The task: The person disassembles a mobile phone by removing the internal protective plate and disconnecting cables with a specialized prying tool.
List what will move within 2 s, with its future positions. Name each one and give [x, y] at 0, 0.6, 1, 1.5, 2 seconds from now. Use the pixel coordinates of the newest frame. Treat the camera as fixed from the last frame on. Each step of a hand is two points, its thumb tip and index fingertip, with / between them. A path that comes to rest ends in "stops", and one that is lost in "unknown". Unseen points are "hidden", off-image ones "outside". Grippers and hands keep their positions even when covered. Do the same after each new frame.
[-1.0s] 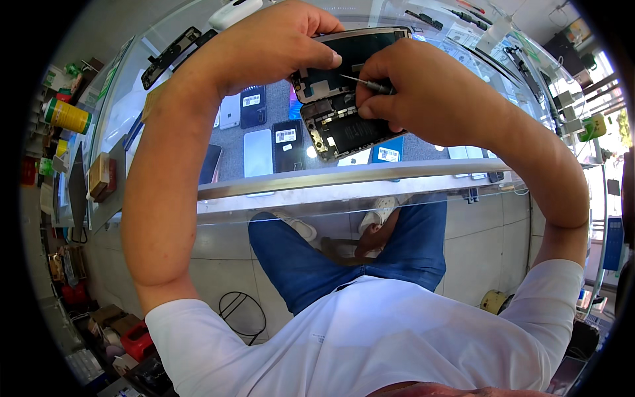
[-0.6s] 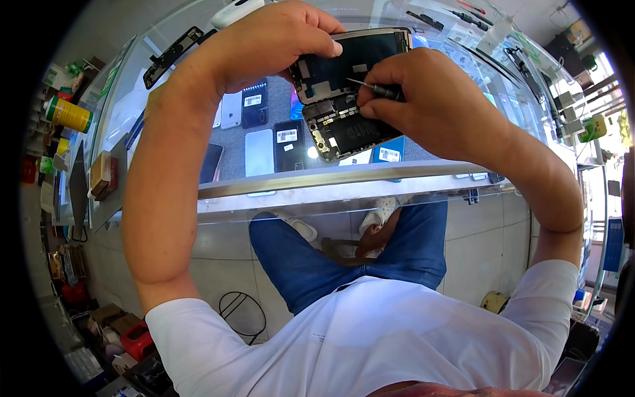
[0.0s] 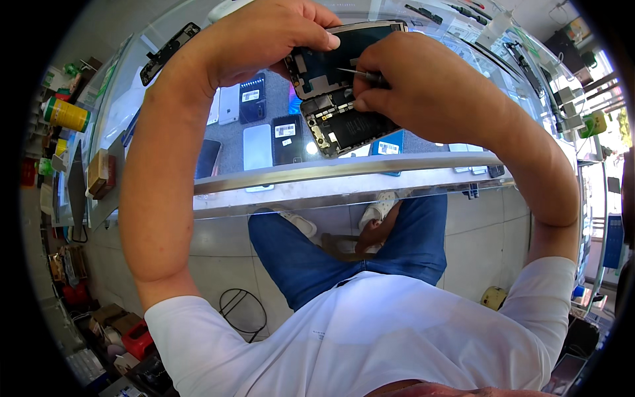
small black precision screwdriver: [371, 76] [398, 80] [393, 89] [391, 98] [391, 81]
right hand: [364, 93]/[372, 91] [388, 96]/[378, 97] [383, 107]/[379, 101] [388, 139]/[377, 101] [384, 123]/[382, 102]

